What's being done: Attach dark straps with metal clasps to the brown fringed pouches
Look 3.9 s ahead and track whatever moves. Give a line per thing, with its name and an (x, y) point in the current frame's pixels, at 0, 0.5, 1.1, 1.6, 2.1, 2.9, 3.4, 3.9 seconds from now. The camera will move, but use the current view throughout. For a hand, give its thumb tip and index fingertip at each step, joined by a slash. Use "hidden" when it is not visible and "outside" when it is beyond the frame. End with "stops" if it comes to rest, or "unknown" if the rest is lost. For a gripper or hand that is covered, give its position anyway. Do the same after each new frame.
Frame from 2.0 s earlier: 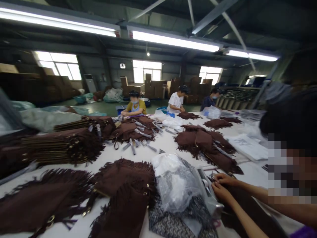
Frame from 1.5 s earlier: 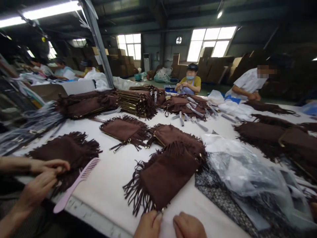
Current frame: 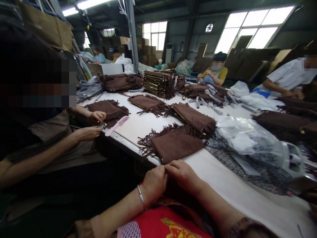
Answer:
right hand: (171, 171)/(165, 168) (172, 167)/(170, 170) (171, 165)/(170, 168) (172, 165)/(172, 169) (170, 168)/(169, 171) (172, 170)/(166, 165) (172, 168)/(169, 169) (177, 167)/(173, 163)

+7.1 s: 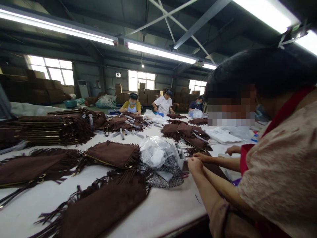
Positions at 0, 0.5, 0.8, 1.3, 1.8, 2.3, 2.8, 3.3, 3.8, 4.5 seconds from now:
right hand: (188, 158)/(189, 160) (188, 165)/(187, 168) (189, 172)/(189, 176) outside outside outside outside outside outside outside

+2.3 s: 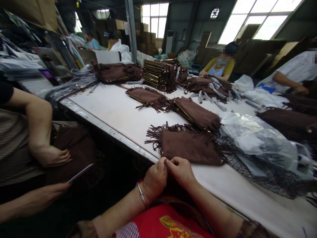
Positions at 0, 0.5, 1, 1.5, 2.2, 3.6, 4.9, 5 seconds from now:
plastic-sleeved strap with clasp: (166, 163) (168, 165) (169, 167) (171, 169) (169, 169) (172, 170) (169, 184) (168, 182)
left hand: (166, 168)/(166, 159) (165, 164)/(168, 163) (170, 166)/(168, 171) (170, 168)/(170, 170) (169, 169)/(169, 172) (173, 170)/(172, 175) (176, 199)/(170, 197) (171, 194)/(167, 192)
right hand: (168, 160)/(169, 168) (171, 164)/(169, 168) (172, 166)/(170, 169) (173, 167)/(170, 169) (172, 169)/(167, 168) (173, 166)/(169, 167) (173, 168)/(168, 170) (177, 171)/(174, 169)

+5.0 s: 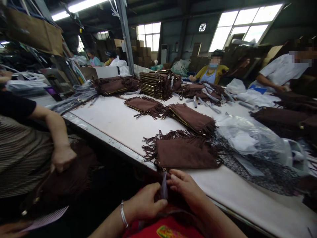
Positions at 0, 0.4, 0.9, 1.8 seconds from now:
brown fringed pouch: (186, 153) (182, 152) (186, 147) (178, 139)
plastic-sleeved strap with clasp: (164, 186) (171, 180) (173, 174) (151, 180)
left hand: (167, 198)/(163, 196) (172, 165)/(166, 165) (168, 149)/(173, 154) (157, 148)/(158, 149)
right hand: (172, 174)/(170, 173) (203, 168)/(203, 169) (208, 150)/(210, 151) (210, 136)/(210, 134)

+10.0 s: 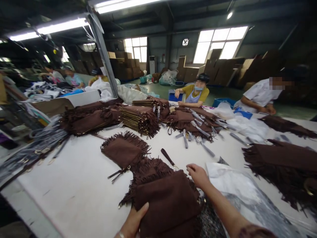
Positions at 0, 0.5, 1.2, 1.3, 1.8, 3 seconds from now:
dark strap with metal clasp: (168, 157) (177, 144) outside outside outside outside
left hand: (146, 202)/(147, 194) (147, 203)/(149, 195) outside outside outside outside
right hand: (188, 167)/(186, 168) (175, 153)/(175, 155) outside outside unknown

